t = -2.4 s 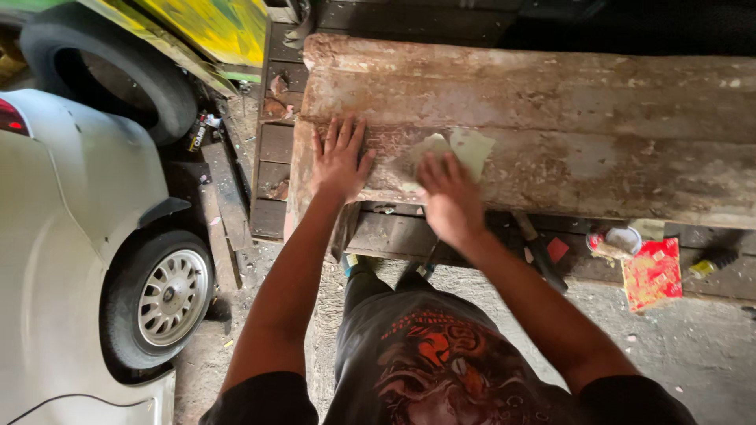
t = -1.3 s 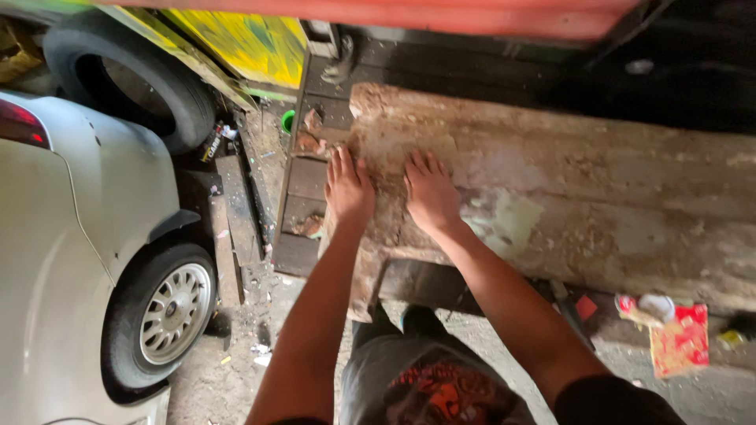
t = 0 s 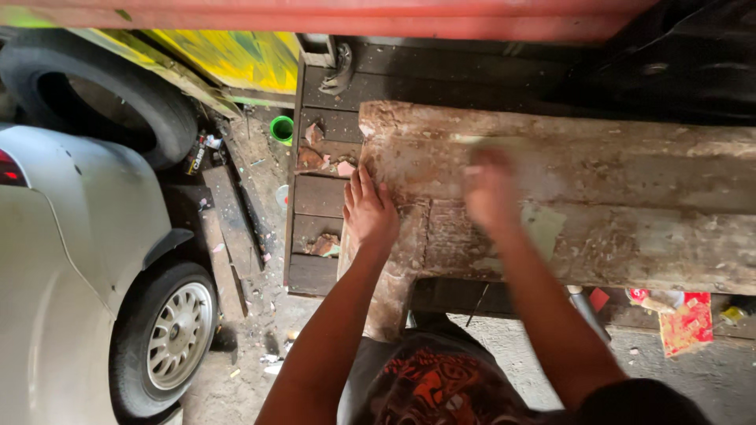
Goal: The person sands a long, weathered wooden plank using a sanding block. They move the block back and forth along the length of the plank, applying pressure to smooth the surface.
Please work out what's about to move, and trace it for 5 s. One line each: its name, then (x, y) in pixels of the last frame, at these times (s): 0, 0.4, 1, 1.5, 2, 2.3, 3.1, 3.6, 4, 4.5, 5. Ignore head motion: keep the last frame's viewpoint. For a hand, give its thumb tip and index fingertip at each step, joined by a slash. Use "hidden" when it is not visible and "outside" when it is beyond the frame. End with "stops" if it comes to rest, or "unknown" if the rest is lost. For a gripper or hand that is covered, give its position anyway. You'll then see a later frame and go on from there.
pale sandpaper sheet: (493, 155) (536, 171) (547, 123) (538, 114) (562, 123) (496, 122) (613, 131) (464, 115) (474, 123) (551, 132) (595, 170)
left hand: (386, 186)/(361, 165) (392, 187)/(372, 158) (391, 186)/(366, 158) (384, 168)/(356, 146) (364, 108)/(344, 108) (368, 104)/(349, 101) (368, 105)/(350, 105) (362, 106)/(351, 104) (363, 104)/(352, 103) (364, 106)/(351, 105) (367, 111)/(353, 110)
right hand: (472, 178)/(473, 176) (513, 179)/(513, 169) (536, 153)/(544, 128) (510, 132)/(511, 109) (530, 132)/(540, 110) (488, 148)/(484, 147) (591, 143)/(587, 124) (453, 140)/(443, 132) (470, 161)/(457, 151) (526, 174)/(521, 162) (565, 181)/(569, 175)

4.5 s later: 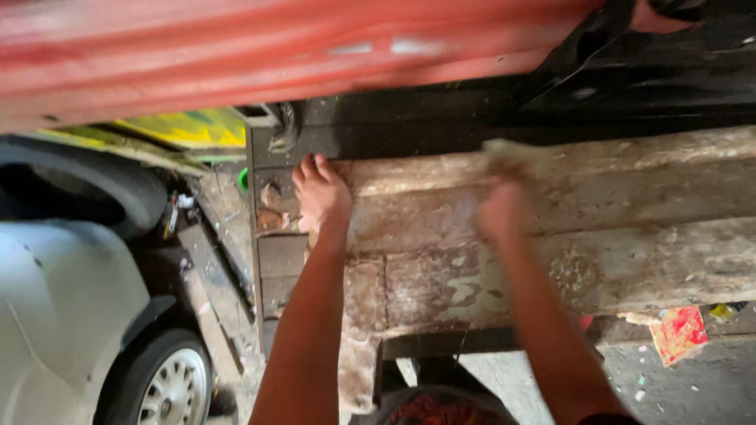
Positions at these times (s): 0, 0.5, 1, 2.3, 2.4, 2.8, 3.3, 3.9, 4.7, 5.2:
pale sandpaper sheet: (513, 162) (561, 194) (530, 199) (500, 193) (473, 189) (470, 186) (378, 201) (367, 174) (468, 146) (444, 188)
left hand: (322, 162)/(310, 160) (326, 166)/(313, 163) (353, 247)/(321, 217) (351, 239)/(326, 212) (351, 239)/(327, 212) (346, 237)/(326, 210) (346, 227)/(320, 209) (341, 224)/(323, 207) (346, 227)/(327, 205) (349, 229)/(327, 206)
right hand: (495, 206)/(488, 192) (534, 207)/(537, 201) (512, 232)/(509, 211) (486, 208)/(489, 194) (468, 228)/(458, 212) (470, 219)/(472, 223) (394, 231)/(381, 211) (395, 190)/(375, 174) (452, 168)/(444, 154) (437, 212)/(436, 195)

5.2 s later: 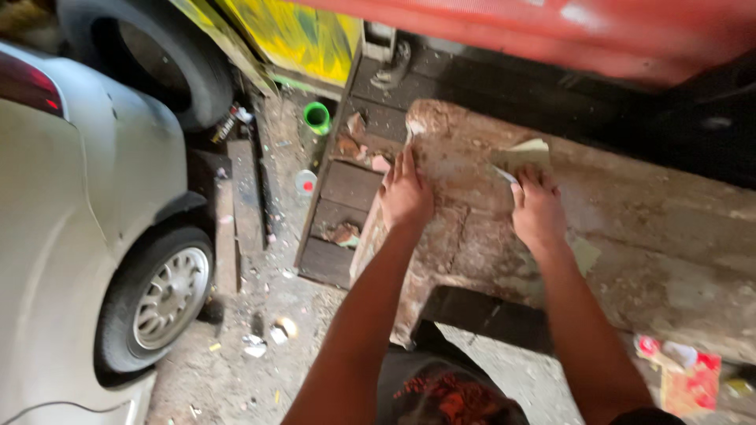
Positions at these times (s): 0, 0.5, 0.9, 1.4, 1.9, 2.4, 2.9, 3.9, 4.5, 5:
pale sandpaper sheet: (523, 161) (555, 210) (440, 238) (417, 248) (418, 252) (381, 290) (382, 321) (502, 266) (486, 231) (478, 232)
left hand: (418, 173)/(404, 145) (420, 172)/(409, 141) (373, 253)/(364, 221) (343, 287)/(340, 262) (343, 284)/(344, 258) (334, 273)/(355, 253) (333, 279)/(351, 256) (418, 250)/(403, 216) (422, 235)/(404, 205) (414, 239)/(399, 205)
right hand: (509, 181)/(512, 165) (541, 222)/(542, 209) (442, 270)/(447, 242) (426, 281)/(418, 256) (420, 293)/(422, 266) (387, 334)/(376, 308) (395, 334)/(383, 315) (479, 295)/(481, 271) (470, 261)/(467, 249) (465, 255)/(463, 235)

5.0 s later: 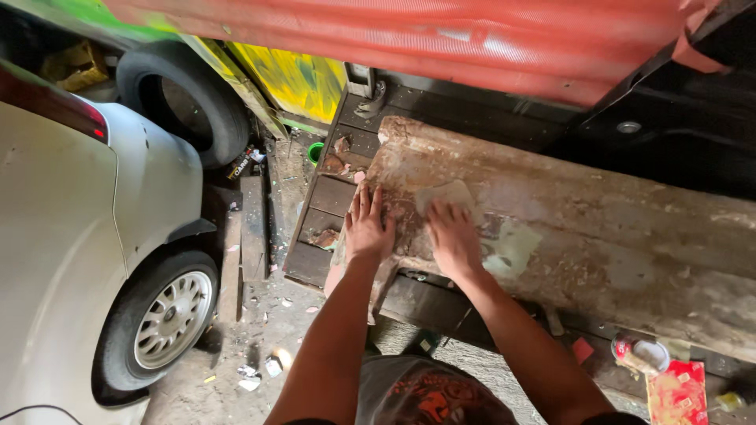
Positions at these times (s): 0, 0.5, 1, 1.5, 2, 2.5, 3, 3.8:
pale sandpaper sheet: (446, 202) (518, 230) (610, 232) (601, 246) (582, 244) (588, 256) (592, 255) (585, 246)
left hand: (392, 213)/(377, 183) (391, 209)/(378, 179) (420, 202)/(415, 171) (470, 209)/(467, 176) stops
right hand: (436, 224)/(434, 206) (506, 248)/(500, 243) (568, 243)/(579, 226) (577, 272)/(583, 253) (561, 277)/(563, 254) (567, 294)/(568, 264) (571, 291)/(568, 265) (568, 283)/(563, 257)

